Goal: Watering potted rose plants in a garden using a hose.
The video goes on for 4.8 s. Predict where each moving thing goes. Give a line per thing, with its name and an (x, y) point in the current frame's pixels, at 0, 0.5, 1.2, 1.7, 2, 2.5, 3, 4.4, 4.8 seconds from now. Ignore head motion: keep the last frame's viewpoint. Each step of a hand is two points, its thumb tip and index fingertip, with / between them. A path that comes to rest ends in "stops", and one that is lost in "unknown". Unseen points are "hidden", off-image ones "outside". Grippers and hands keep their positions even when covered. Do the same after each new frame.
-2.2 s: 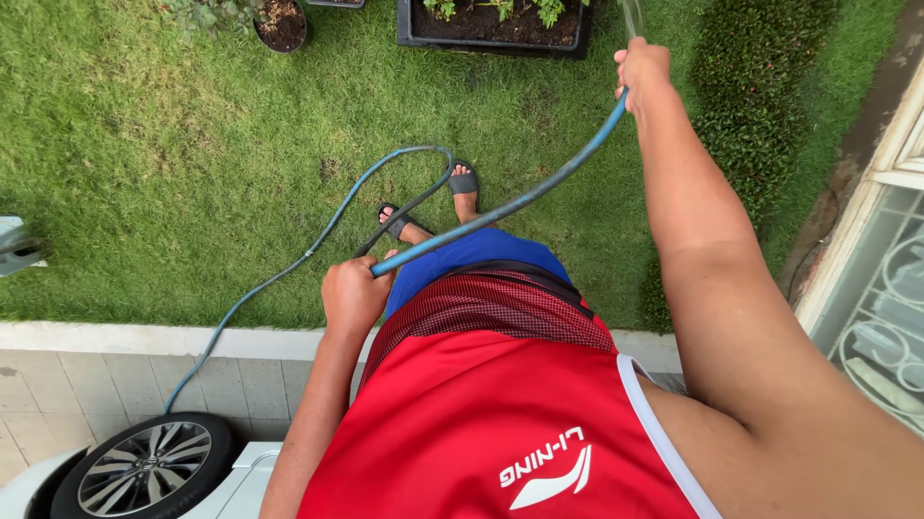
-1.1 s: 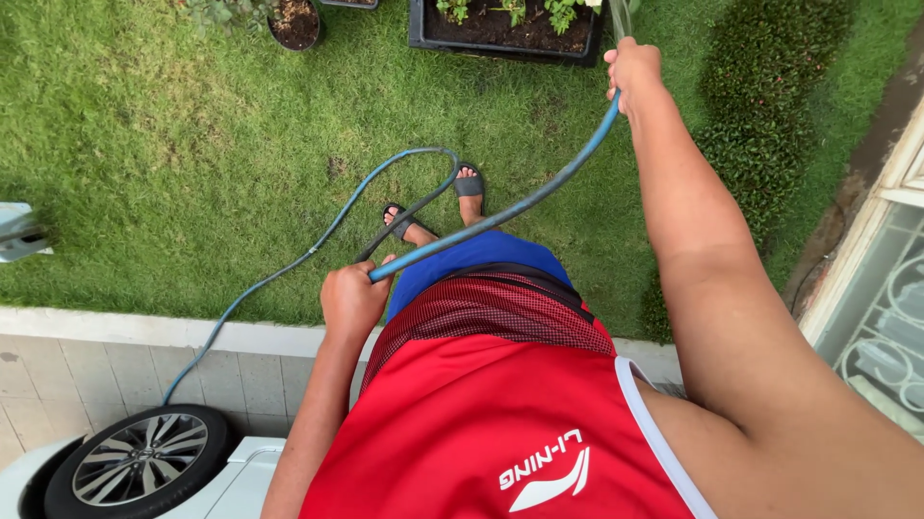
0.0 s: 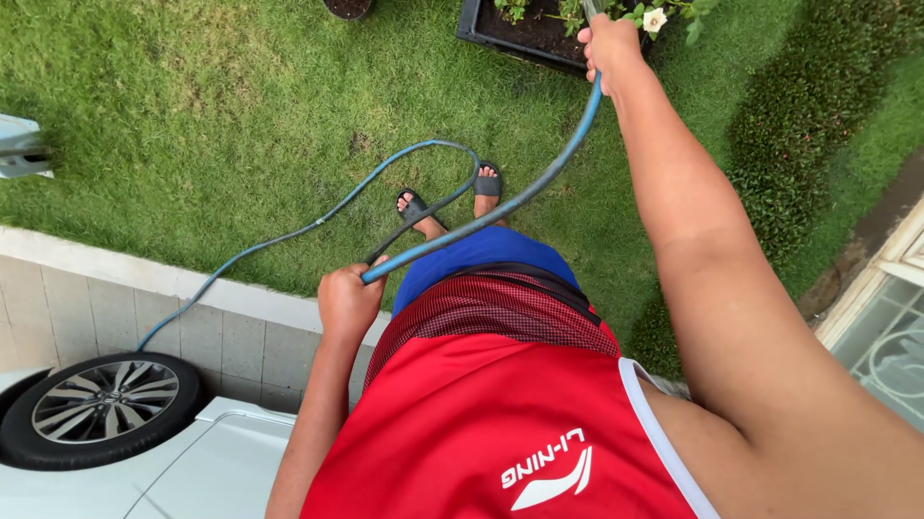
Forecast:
blue garden hose: (502, 211) (497, 216) (480, 222) (477, 231) (490, 236) (524, 236) (485, 251) (308, 209) (321, 173)
left hand: (387, 260)/(373, 279) (380, 260)/(366, 282) (369, 271)/(356, 299) (362, 270)/(347, 297) (378, 261)/(357, 290) (431, 240)/(402, 264) (391, 251)/(360, 276) (159, 262)/(147, 299) (167, 216)/(154, 259)
right hand: (597, 22)/(585, 40) (585, 40)/(574, 60) (557, 48)/(547, 67) (561, 89)/(550, 105) (587, 116)/(574, 129) (646, 159)/(631, 165) (589, 177)/(579, 182) (411, 36)/(402, 51) (419, 11)/(412, 28)

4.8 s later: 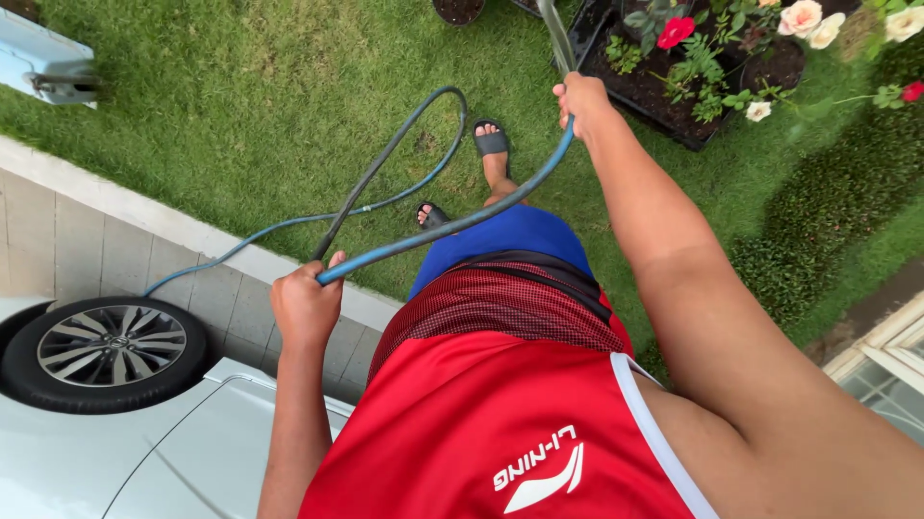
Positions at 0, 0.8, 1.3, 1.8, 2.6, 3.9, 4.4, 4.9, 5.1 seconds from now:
blue garden hose: (465, 222) (500, 171) (514, 156) (531, 138) (532, 137) (525, 117) (483, 173) (385, 267) (358, 291)
left hand: (343, 254)/(322, 290) (378, 197)/(356, 233) (392, 185)/(368, 221) (409, 171)/(384, 207) (410, 170)/(385, 206) (402, 169)/(379, 205) (359, 204)/(339, 242) (258, 310)/(242, 341) (237, 347)/(223, 376)
right hand: (570, 78)/(560, 91) (617, 22)/(604, 40) outside/(622, 16) outside outside outside (617, 20)/(602, 39) (511, 133)/(499, 145) (475, 147)/(465, 160)

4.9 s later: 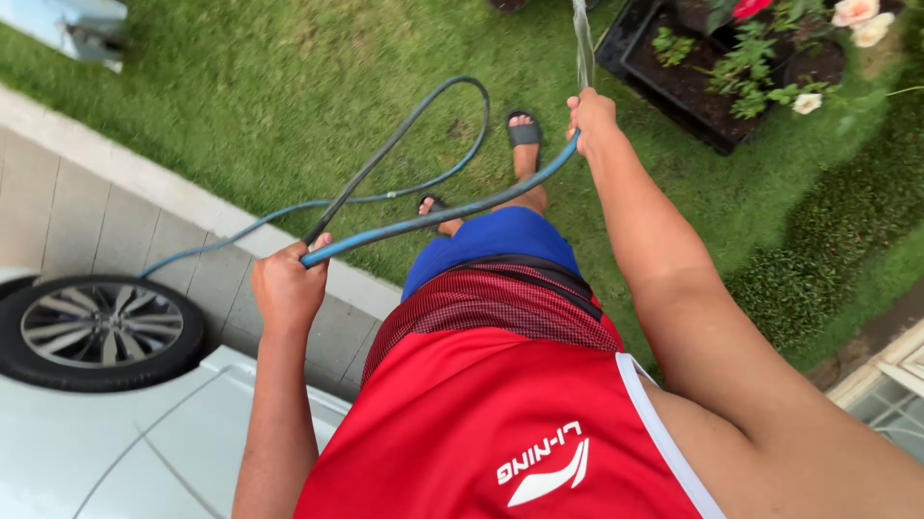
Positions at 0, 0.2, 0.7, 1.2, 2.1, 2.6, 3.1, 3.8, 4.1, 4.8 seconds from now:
blue garden hose: (455, 213) (422, 239) (385, 257) (341, 226) (228, 40) outside outside outside outside outside
left hand: (330, 236)/(307, 272) (298, 279)/(278, 314) (260, 308)/(240, 343) (160, 252)/(121, 293) outside outside outside outside outside outside
right hand: (584, 91)/(571, 103) (546, 102)/(534, 116) (511, 105)/(499, 120) (493, 102)/(481, 113) outside outside outside outside outside outside

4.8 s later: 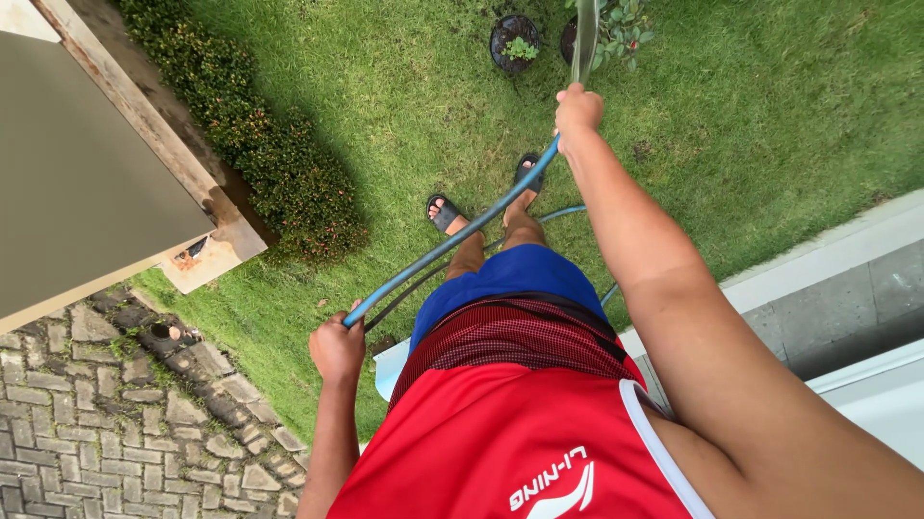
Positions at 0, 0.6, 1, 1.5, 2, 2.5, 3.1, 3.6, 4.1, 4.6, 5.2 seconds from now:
blue garden hose: (462, 235) (452, 243) (445, 238) (441, 238) (468, 208) (506, 169) (539, 146) (524, 165) (505, 165) (453, 190) (422, 249)
left hand: (358, 307)/(358, 325) (360, 317)/(356, 339) (358, 321)/(358, 335) (355, 320)/(352, 333) (381, 288)/(375, 316) (423, 255)/(418, 284) (450, 231)/(443, 261) (443, 262)/(438, 288) (420, 268)/(417, 296) (373, 302)/(367, 310) (345, 334)/(344, 353)
right hand: (575, 84)/(563, 96) (540, 70)/(529, 87) (517, 51)/(508, 70) (511, 51)/(503, 71) (545, 2)/(534, 24) outside outside outside outside outside (489, 49)/(479, 66)

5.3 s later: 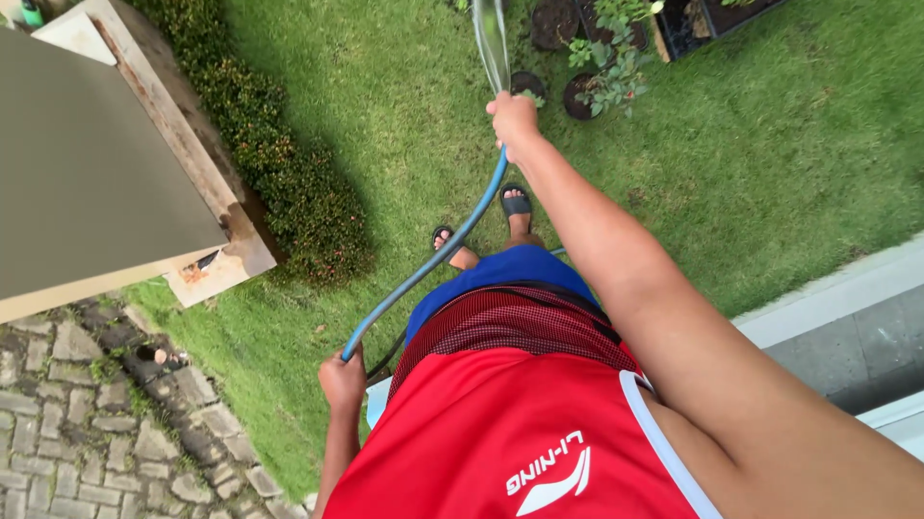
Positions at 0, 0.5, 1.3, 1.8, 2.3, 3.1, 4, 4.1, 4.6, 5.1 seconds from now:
blue garden hose: (437, 258) (434, 280) (447, 267) (445, 265) (439, 271) (435, 245) (426, 253) (425, 251) (420, 238) (417, 148)
left hand: (357, 343)/(354, 363) (358, 359)/(359, 380) (356, 336)/(353, 354) (353, 336)/(356, 347) (350, 336)/(344, 355) (355, 328)/(358, 344) (347, 334)/(347, 356) (345, 336)/(346, 356) (343, 333)/(343, 352) (333, 256)/(330, 283)
right hand: (500, 96)/(491, 110) (491, 132)/(485, 148) (531, 142)/(523, 154) (534, 147)/(528, 157) (524, 148)/(519, 159) (527, 68)/(513, 83) (507, 78)/(493, 92) (504, 78)/(490, 92) (499, 51)/(484, 66) outside

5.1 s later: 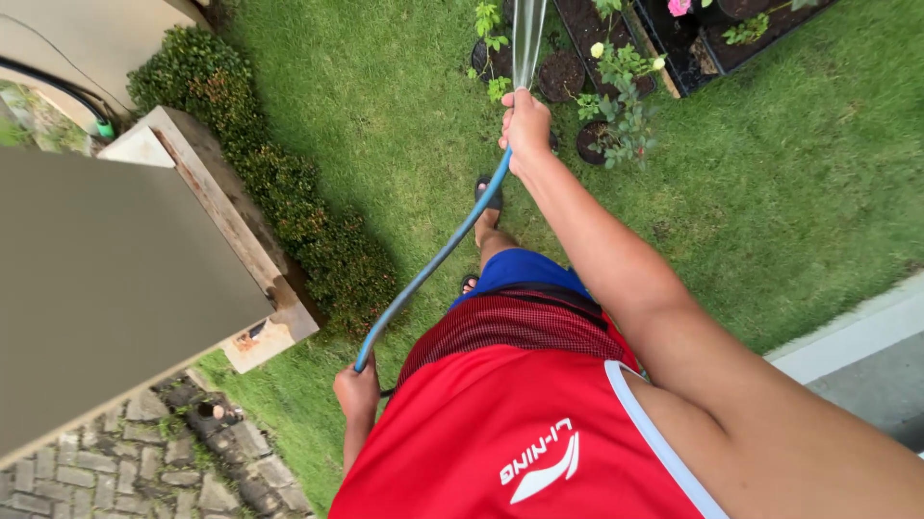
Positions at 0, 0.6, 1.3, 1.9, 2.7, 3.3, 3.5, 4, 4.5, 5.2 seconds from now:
blue garden hose: (439, 258) (436, 158) (374, 71) outside outside outside outside outside outside outside
left hand: (371, 355)/(369, 379) (345, 251)/(339, 263) (278, 154)/(272, 170) (196, 65)/(191, 80) outside outside outside outside outside outside
right hand: (519, 94)/(505, 106) outside outside outside outside outside outside outside outside outside

